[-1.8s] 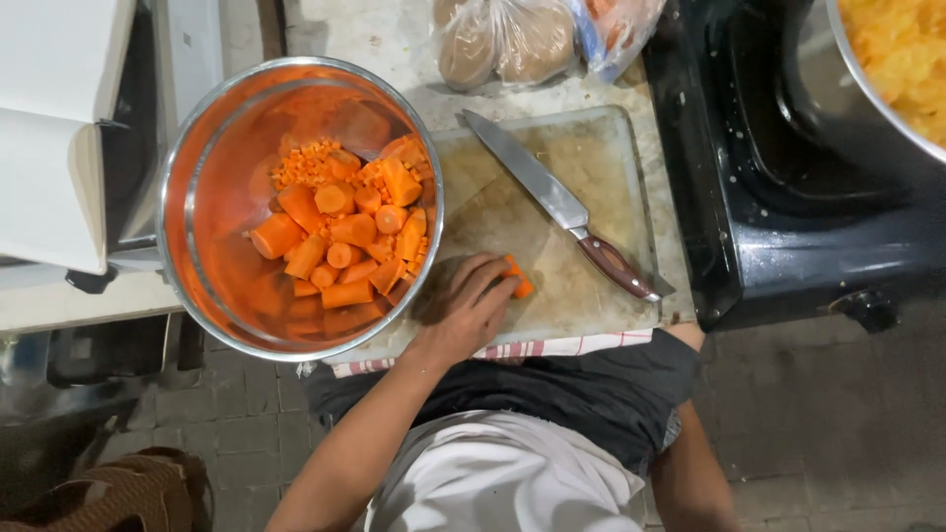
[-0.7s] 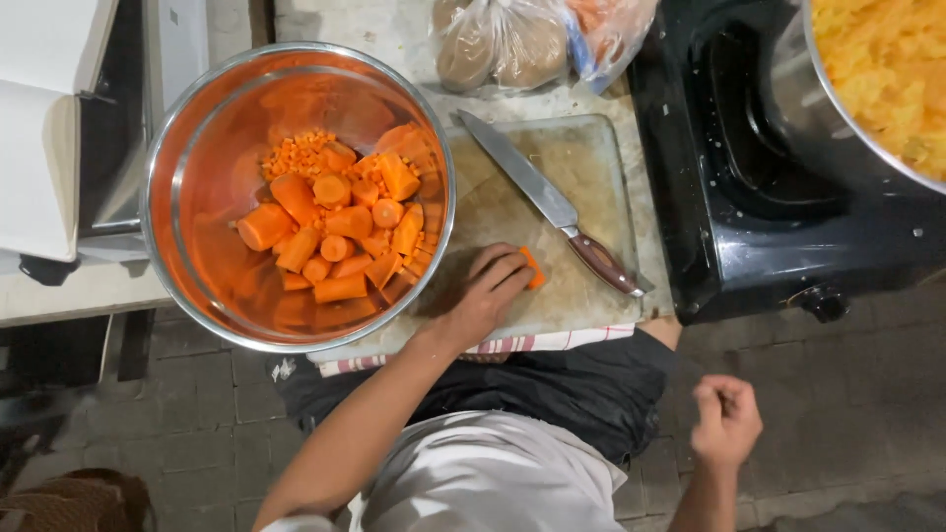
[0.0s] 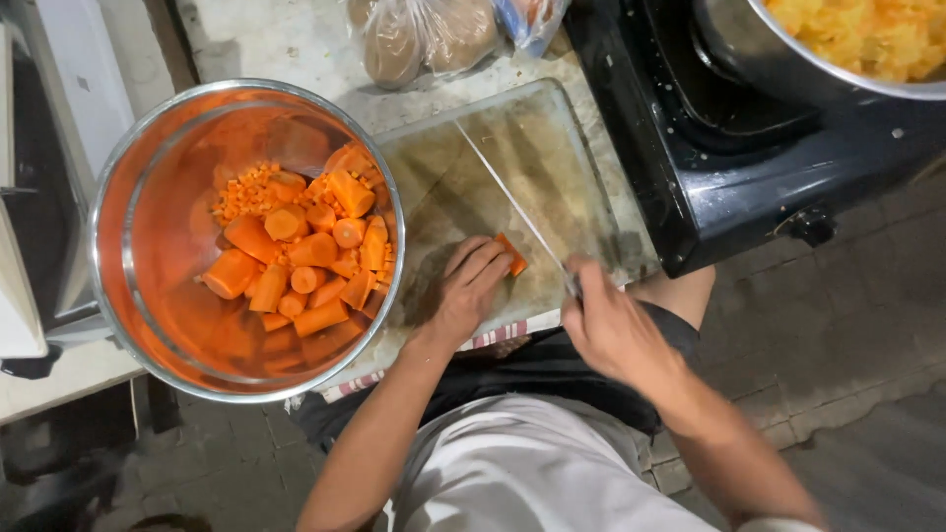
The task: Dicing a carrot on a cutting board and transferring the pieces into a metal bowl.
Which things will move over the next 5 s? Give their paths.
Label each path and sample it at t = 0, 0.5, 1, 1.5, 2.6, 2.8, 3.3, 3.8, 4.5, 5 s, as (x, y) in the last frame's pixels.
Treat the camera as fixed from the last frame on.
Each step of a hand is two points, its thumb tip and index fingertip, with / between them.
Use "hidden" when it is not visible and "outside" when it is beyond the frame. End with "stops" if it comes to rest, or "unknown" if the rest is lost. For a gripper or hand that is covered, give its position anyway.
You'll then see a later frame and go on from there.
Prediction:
kitchen knife with wooden handle: (538, 236) (537, 279) (525, 266) (527, 260) (515, 261) (517, 248) (540, 284) (538, 282) (513, 266) (555, 283)
carrot piece: (507, 256) (511, 244) (511, 231) (510, 244) (506, 237) (509, 246) (509, 257) (510, 249) (495, 235) (503, 261)
left hand: (509, 267)/(515, 255) (494, 257)/(514, 247) (502, 253)/(518, 238) (498, 266)/(511, 254) (498, 255)/(512, 245) (498, 263)/(509, 254) (497, 266)/(508, 261) (498, 264)/(508, 255) (490, 263)/(503, 257) (499, 271)/(498, 251)
right hand: (568, 301)/(568, 269) (567, 336)/(574, 311) (550, 307)/(562, 306) (554, 303)/(567, 313) (547, 305)/(557, 314) (538, 292)/(552, 294) (571, 331)/(581, 336) (575, 332)/(586, 344) (543, 312)/(554, 314) (579, 324)/(583, 345)

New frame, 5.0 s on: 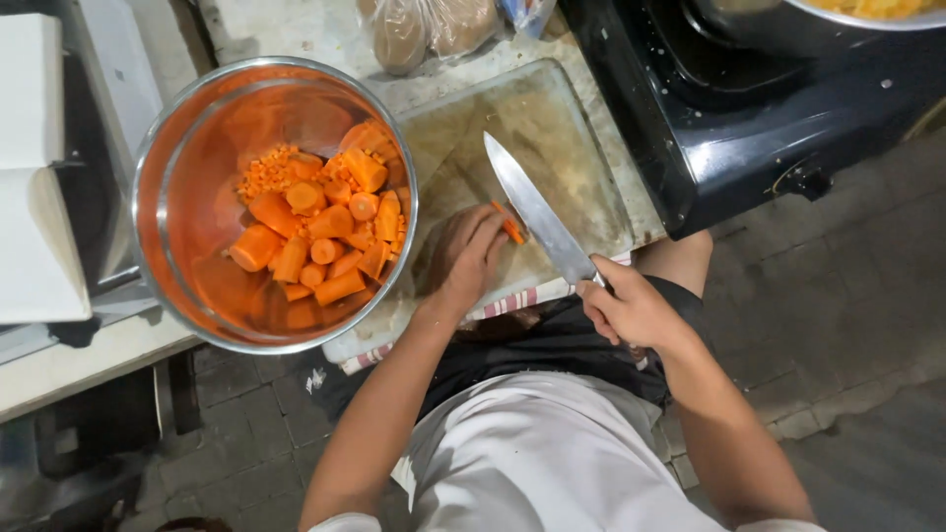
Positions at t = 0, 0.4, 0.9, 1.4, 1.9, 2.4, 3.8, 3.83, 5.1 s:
kitchen knife with wooden handle: (562, 248) (588, 260) (559, 275) (552, 278) (540, 273) (544, 258) (522, 248) (522, 251) (522, 257)
carrot piece: (511, 228) (519, 233) (504, 242) (505, 253) (503, 251) (506, 244) (504, 243) (507, 240) (510, 236)
left hand: (508, 237)/(506, 218) (512, 241)/(514, 227) (506, 255)/(496, 248) (506, 277)/(496, 240) (521, 265)/(497, 234) (503, 265)/(511, 246) (499, 260)/(510, 253) stops
right hand: (586, 285)/(591, 304) (594, 303)/(589, 306) (588, 330)/(593, 331) (577, 319)/(584, 317) (565, 322)/(579, 324) (575, 303)/(581, 300) (551, 287)/(563, 292) (552, 292)/(563, 296) (552, 298)/(559, 301)

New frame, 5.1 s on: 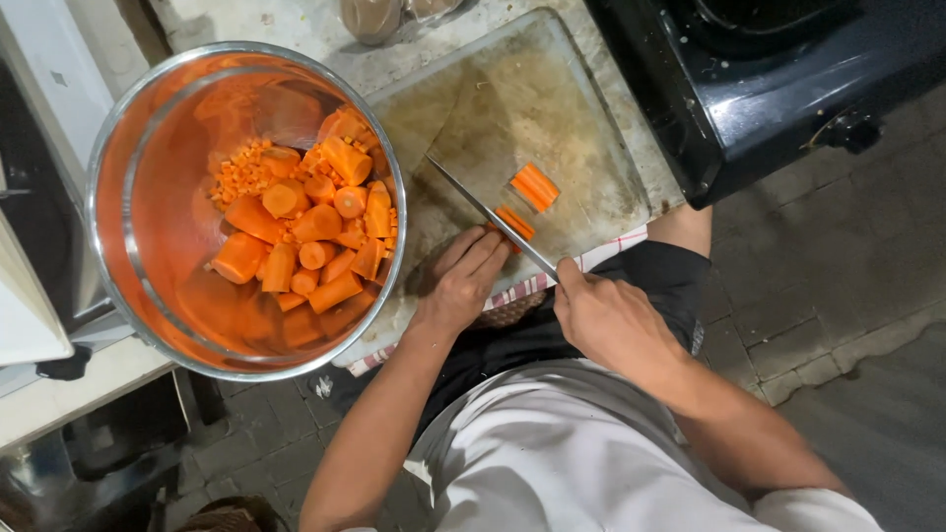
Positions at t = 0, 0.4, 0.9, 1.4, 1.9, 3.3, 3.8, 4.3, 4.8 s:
kitchen knife with wooden handle: (526, 248) (515, 243) (536, 221) (543, 244) (582, 207) (547, 254) (546, 248) stops
carrot piece: (511, 226) (508, 219) (509, 233) (511, 240) (521, 233) (520, 243) (514, 245) (511, 246) (510, 234)
left hand: (503, 255)/(511, 247) (498, 249)/(507, 239) (504, 247)/(508, 241) (507, 258)/(514, 245) (519, 251)/(519, 241) stops
right hand: (562, 292)/(570, 293) (557, 284)/(567, 290) (560, 269)/(582, 270) (577, 282)/(577, 258) (609, 265)/(617, 241) (590, 309)/(585, 286) (593, 303)/(588, 283) (594, 303)/(586, 281) (599, 296)/(582, 257)

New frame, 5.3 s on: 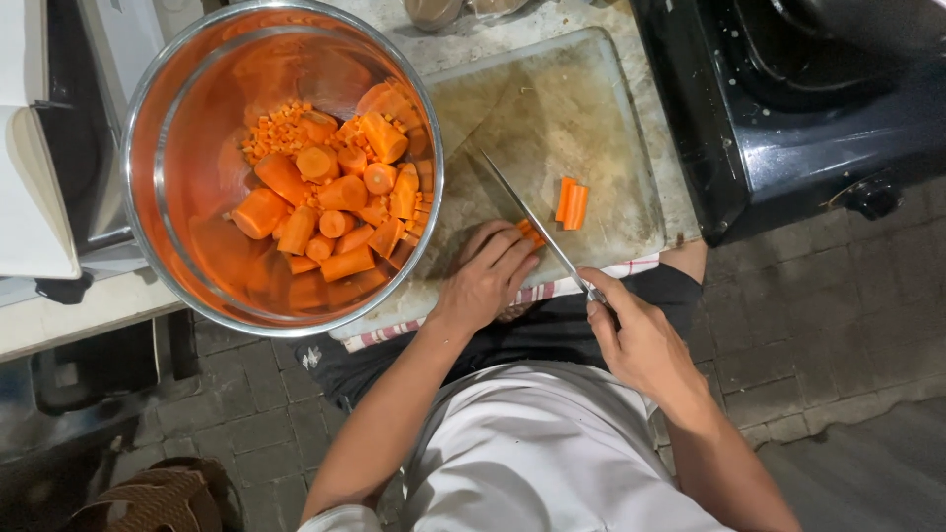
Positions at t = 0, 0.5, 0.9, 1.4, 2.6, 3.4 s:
kitchen knife with wooden handle: (556, 250) (551, 247) (544, 247) (533, 233) (545, 219) (535, 205)
right hand: (597, 305)/(582, 268) (593, 305)/(575, 266) (591, 308)/(564, 266) (577, 282)/(549, 244) (582, 258)/(556, 221) (566, 252)/(544, 218)

